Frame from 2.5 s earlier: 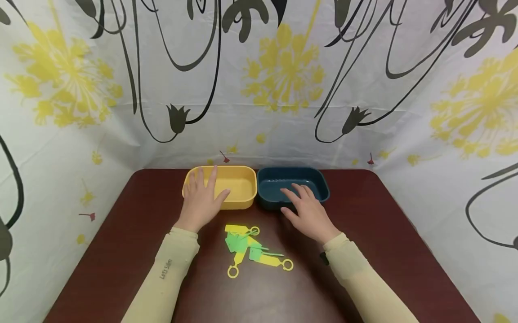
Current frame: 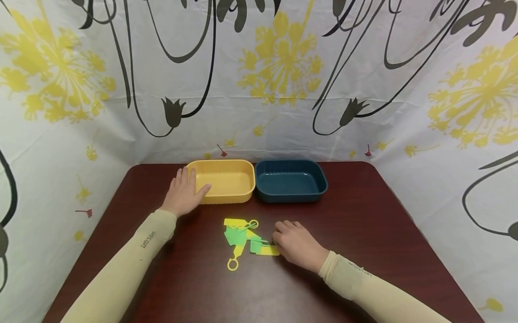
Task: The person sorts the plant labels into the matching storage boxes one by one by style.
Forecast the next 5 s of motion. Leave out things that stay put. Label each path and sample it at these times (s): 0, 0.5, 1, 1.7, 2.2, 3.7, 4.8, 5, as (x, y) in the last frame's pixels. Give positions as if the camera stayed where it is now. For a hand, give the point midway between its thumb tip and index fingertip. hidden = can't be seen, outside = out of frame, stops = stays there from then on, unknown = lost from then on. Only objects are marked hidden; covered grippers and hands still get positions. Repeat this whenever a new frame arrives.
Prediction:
green T-shaped plant label: (257, 247) (258, 244) (257, 241) (258, 229) (259, 216) (272, 184) stops
right hand: (281, 245) (282, 245) (281, 244) (282, 233) (283, 221) (294, 191) stops

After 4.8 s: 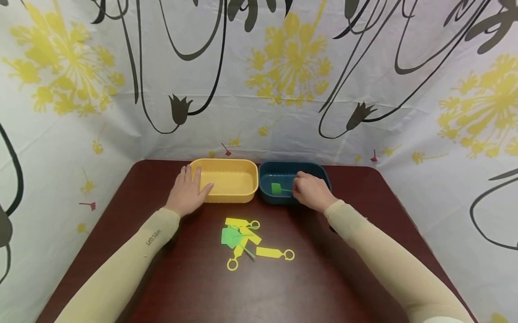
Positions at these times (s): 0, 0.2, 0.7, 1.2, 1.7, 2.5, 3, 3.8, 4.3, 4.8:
right hand: (298, 192) (298, 191) (297, 191) (296, 193) (295, 195) (295, 194) (294, 188) (289, 189) (283, 196) (276, 210)

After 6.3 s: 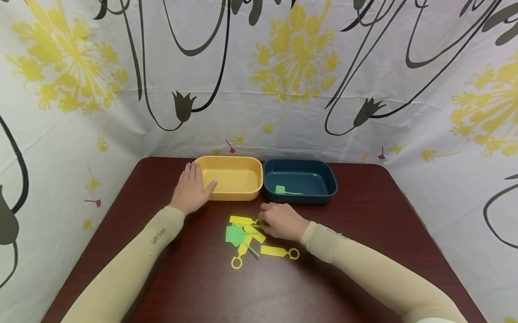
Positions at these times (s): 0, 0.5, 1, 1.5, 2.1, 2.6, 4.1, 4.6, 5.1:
green T-shaped plant label: (240, 236) (240, 235) (239, 232) (239, 221) (239, 214) (244, 204) (274, 172) (278, 172) (283, 174)
yellow ring plant label: (244, 221) (244, 220) (245, 217) (251, 214) stops
right hand: (265, 226) (266, 224) (267, 220) (267, 216) (268, 211) (274, 202) (300, 176) (304, 176) (307, 177)

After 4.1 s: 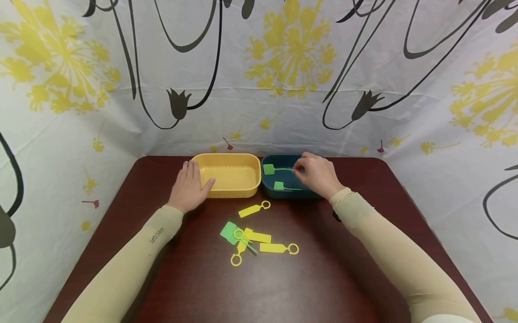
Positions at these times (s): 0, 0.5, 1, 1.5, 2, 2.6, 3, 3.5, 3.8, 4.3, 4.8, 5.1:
green T-shaped plant label: (271, 169) (276, 169) (281, 170) (281, 173) stops
right hand: (298, 172) (302, 172) (305, 173) (305, 176) (306, 177) (307, 178) (307, 179) (309, 173) (309, 172) (307, 169) (299, 175) (293, 182)

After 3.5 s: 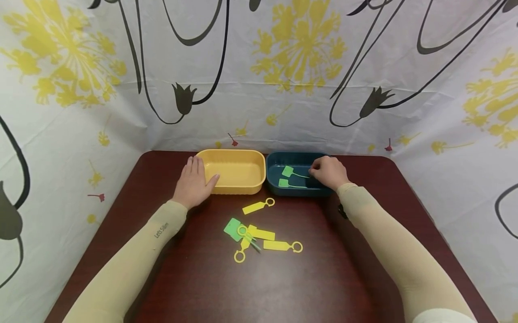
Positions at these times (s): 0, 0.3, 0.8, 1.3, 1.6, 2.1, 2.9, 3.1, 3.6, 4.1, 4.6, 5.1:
right hand: (315, 171) (315, 170) (312, 167) (304, 173) (298, 180) (291, 189) (280, 207) (276, 213) (266, 228) (263, 236) stops

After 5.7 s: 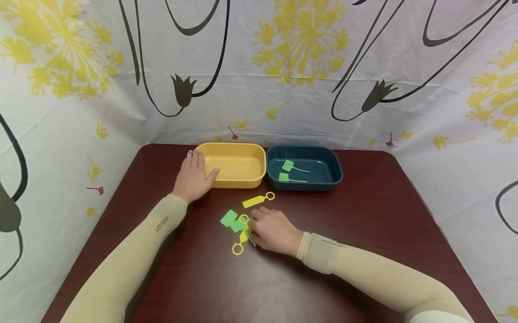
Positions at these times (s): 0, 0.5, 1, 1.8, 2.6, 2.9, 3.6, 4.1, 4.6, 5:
green T-shaped plant label: (229, 218) (229, 217) (228, 216) (227, 215) (226, 213) (226, 212) (223, 215) (223, 215) (227, 208) (232, 198)
right hand: (258, 232) (255, 231) (253, 231) (252, 230) (250, 229) (248, 229) (247, 228) (249, 228) (253, 222) (257, 215)

